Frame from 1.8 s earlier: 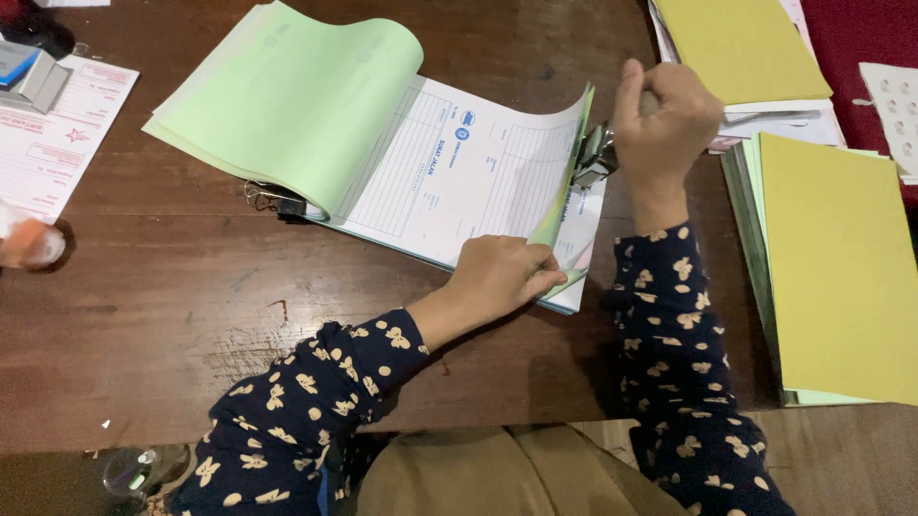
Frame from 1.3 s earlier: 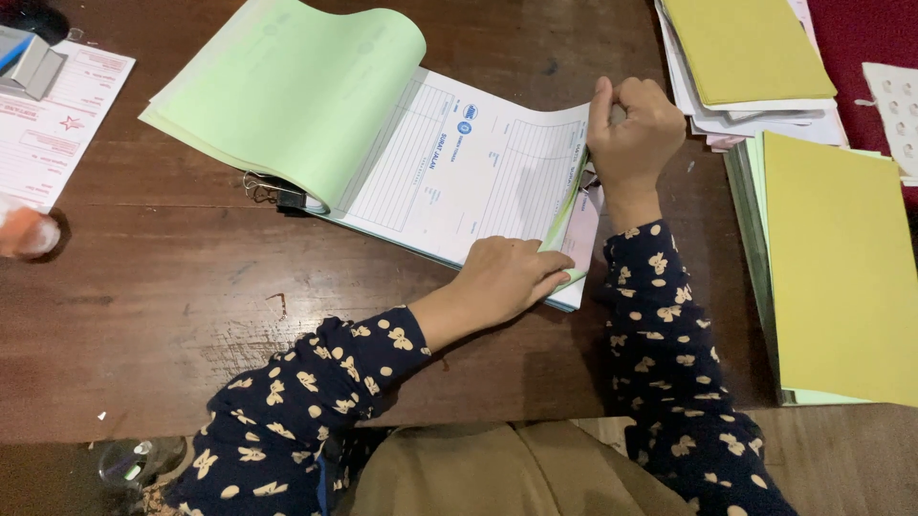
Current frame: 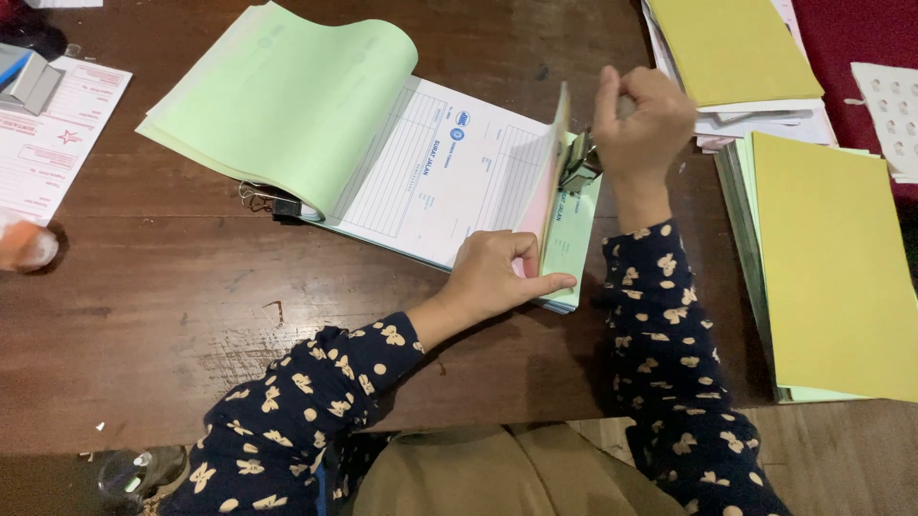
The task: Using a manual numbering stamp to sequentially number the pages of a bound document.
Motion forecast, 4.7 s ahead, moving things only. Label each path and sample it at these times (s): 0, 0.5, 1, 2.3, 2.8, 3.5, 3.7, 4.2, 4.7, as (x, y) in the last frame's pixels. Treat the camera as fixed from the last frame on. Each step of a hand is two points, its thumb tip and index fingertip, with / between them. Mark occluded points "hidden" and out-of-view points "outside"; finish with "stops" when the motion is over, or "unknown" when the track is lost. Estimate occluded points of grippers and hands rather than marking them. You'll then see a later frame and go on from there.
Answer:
metal numbering stamp: (590, 152) (584, 150) (589, 152) (578, 159) (611, 144) (582, 160) (579, 160) (657, 137) (591, 156)
left hand: (571, 281)/(523, 280) (535, 261)/(511, 277) (533, 260)/(549, 201) (358, 185)/(344, 128) (16, 248)/outside (610, 317)/(590, 242) (585, 281)/(576, 250) (567, 278)/(517, 273) (568, 278)/(559, 271)
right hand: (609, 67)/(614, 115) (604, 68)/(614, 120) (621, 66)/(623, 115) (590, 66)/(608, 115) (650, 48)/(662, 94) (604, 71)/(617, 115) (600, 71)/(612, 115) (731, 37)/(729, 97) (596, 86)/(604, 128)

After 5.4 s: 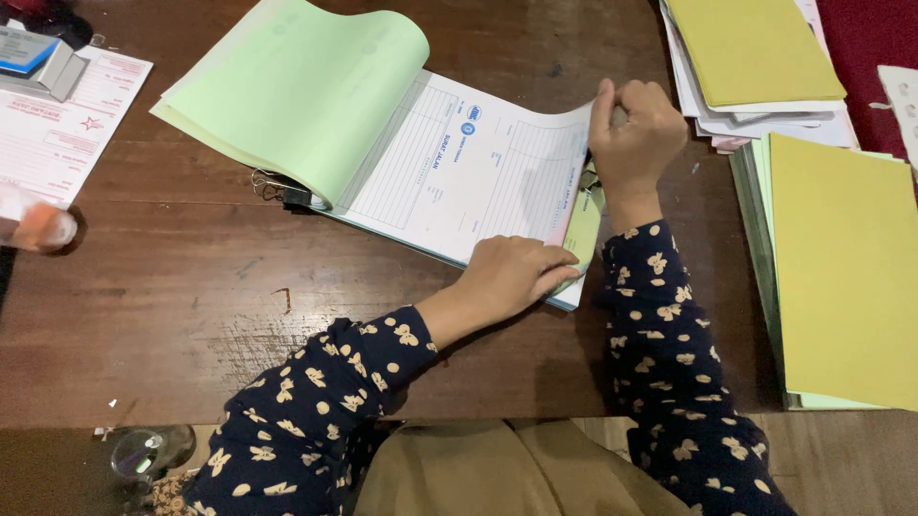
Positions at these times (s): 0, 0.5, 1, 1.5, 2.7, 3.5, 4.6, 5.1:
metal numbering stamp: (602, 153) (601, 154) (599, 151) (620, 149) (603, 155) hidden (695, 135) (610, 155)
left hand: (576, 275)/(570, 266) (579, 272)/(523, 271) (574, 312)/(565, 275) (568, 271)/(535, 285) (575, 306)/(574, 275) (556, 272)/(540, 279) (573, 309)/(573, 267) (571, 268)/(540, 275)
right hand: (610, 81)/(616, 122) (626, 68)/(631, 117) (633, 73)/(629, 115) (663, 53)/(659, 97) (611, 81)/(618, 121) (619, 71)/(627, 114) (803, 28)/(781, 92) (650, 56)/(647, 106)

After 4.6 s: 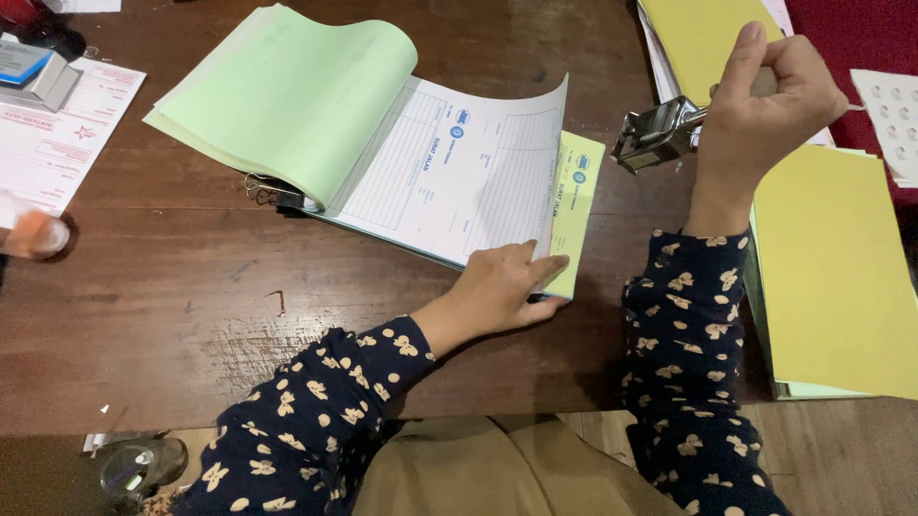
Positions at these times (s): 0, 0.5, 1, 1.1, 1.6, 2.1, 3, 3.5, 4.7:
metal numbering stamp: (671, 129) (592, 151) (579, 151) (583, 154) (680, 132) (635, 145) (622, 145) (575, 159) (584, 159)
left hand: (562, 302)/(561, 261) (558, 259)/(528, 267) (533, 254)/(537, 190) (542, 273)/(563, 255) (545, 256)/(524, 255) (419, 239)/(418, 175) (44, 231)/(23, 224) (138, 149)/(159, 142) (558, 274)/(550, 185)
right hand: (766, 25)/(749, 86) (626, 56)/(626, 103) (605, 63)/(610, 104) (609, 72)/(614, 117) (796, 17)/(774, 83) (720, 26)/(718, 87) (674, 34)/(678, 100) (598, 69)/(604, 106) (603, 69)/(609, 110)

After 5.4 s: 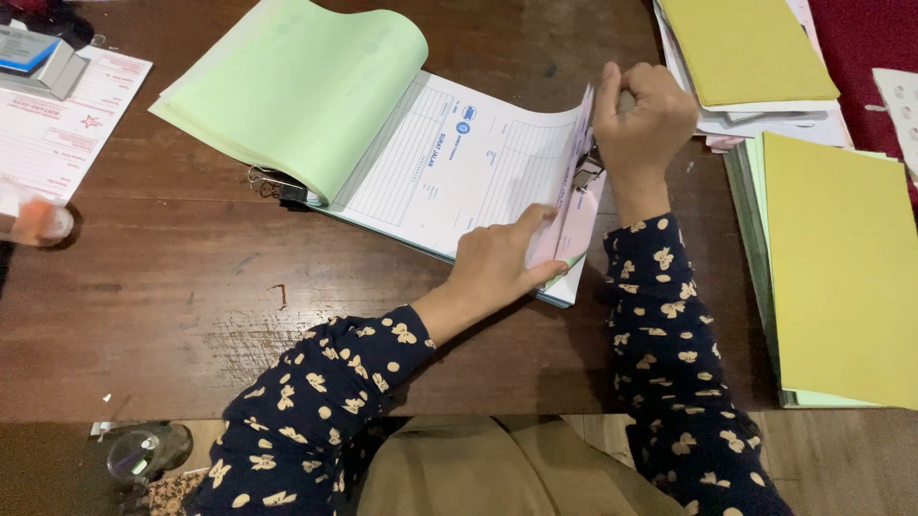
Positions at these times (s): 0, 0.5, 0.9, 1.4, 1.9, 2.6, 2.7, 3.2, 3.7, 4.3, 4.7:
metal numbering stamp: (595, 155) (674, 134) (706, 166) stops
left hand: (566, 265)/(549, 214) (568, 269)/(563, 218) (554, 263)/(563, 203) (269, 90)/(224, 32) (545, 261)/(541, 252) (519, 244)/(468, 239) (493, 212)/(465, 213) (442, 265)/(432, 195) (432, 273)/(405, 191) (430, 278)/(410, 202) (405, 282)/(391, 207)
right hand: (613, 63)/(618, 105) (763, 29)/(759, 90) (734, 96)/(748, 108) unknown

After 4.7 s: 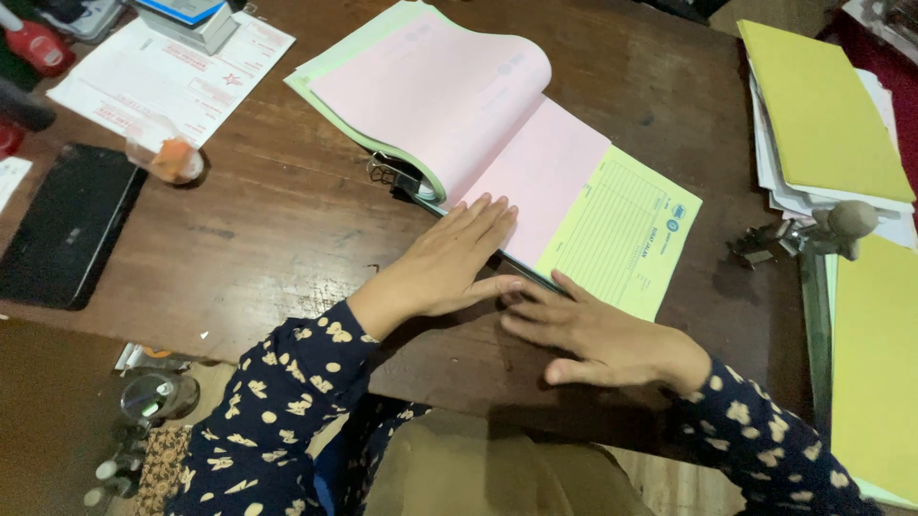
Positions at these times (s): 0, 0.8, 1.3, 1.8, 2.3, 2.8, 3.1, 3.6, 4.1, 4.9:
metal numbering stamp: (795, 236) (798, 234) (726, 214) (713, 205) (732, 200) (727, 206) (716, 205) (716, 210) (735, 209) (736, 207)
left hand: (520, 288)/(510, 216) (206, 128)/(196, 110) (688, 334)/(665, 299) (651, 302)/(640, 300) (653, 305)/(630, 296) (652, 314)/(665, 231) (651, 306)/(637, 299) (653, 310)/(637, 298) (659, 316)/(622, 288) (655, 312)/(621, 285)
right hand: (540, 374)/(512, 316) (818, 194)/(841, 199) (728, 134)/(741, 175) (726, 128)/(733, 163) (758, 126)/(751, 164) (736, 129)/(734, 161) (715, 142)/(713, 173) (738, 137)/(735, 176) (764, 126)/(756, 165) (768, 128)/(758, 163)

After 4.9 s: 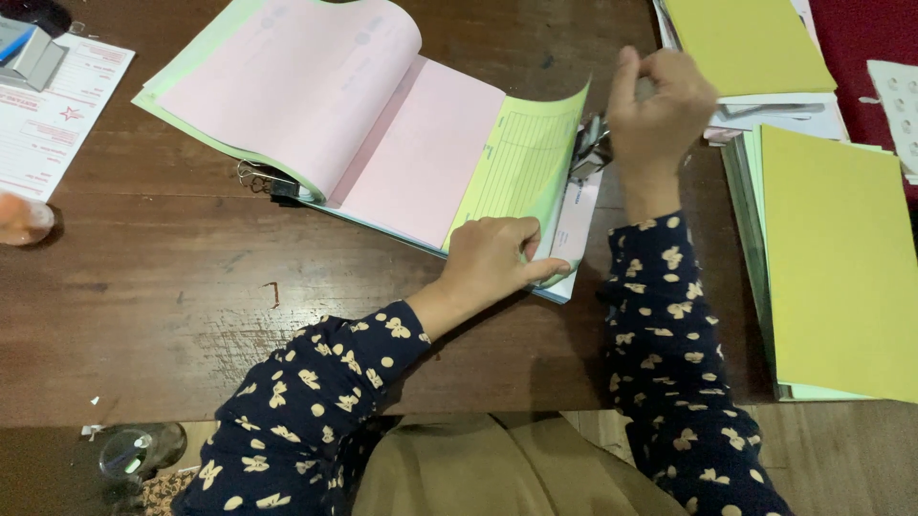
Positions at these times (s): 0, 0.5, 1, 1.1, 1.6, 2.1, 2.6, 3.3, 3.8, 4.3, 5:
metal numbering stamp: (598, 142) (623, 133) (591, 150) (613, 142) (588, 151) (621, 132) (592, 148) (672, 123) (594, 146) (680, 125) (593, 149)
left hand: (567, 267)/(528, 246) (567, 267)/(531, 261) (566, 265)/(548, 260) (567, 268)/(537, 262) (568, 267)/(527, 246) (564, 262)/(542, 256) (566, 267)/(554, 262) (560, 266)/(534, 262) (543, 256)/(556, 217) (557, 284)/(554, 270) (541, 253)/(560, 209)
right hand: (637, 43)/(638, 85) (673, 27)/(670, 75) (615, 61)/(619, 98) (660, 39)/(658, 82) (601, 69)/(608, 103) (681, 22)/(679, 74) (610, 60)/(615, 97) (761, 10)/(746, 72) (611, 61)/(616, 96) (779, 12)/(762, 78) (619, 54)/(624, 92)

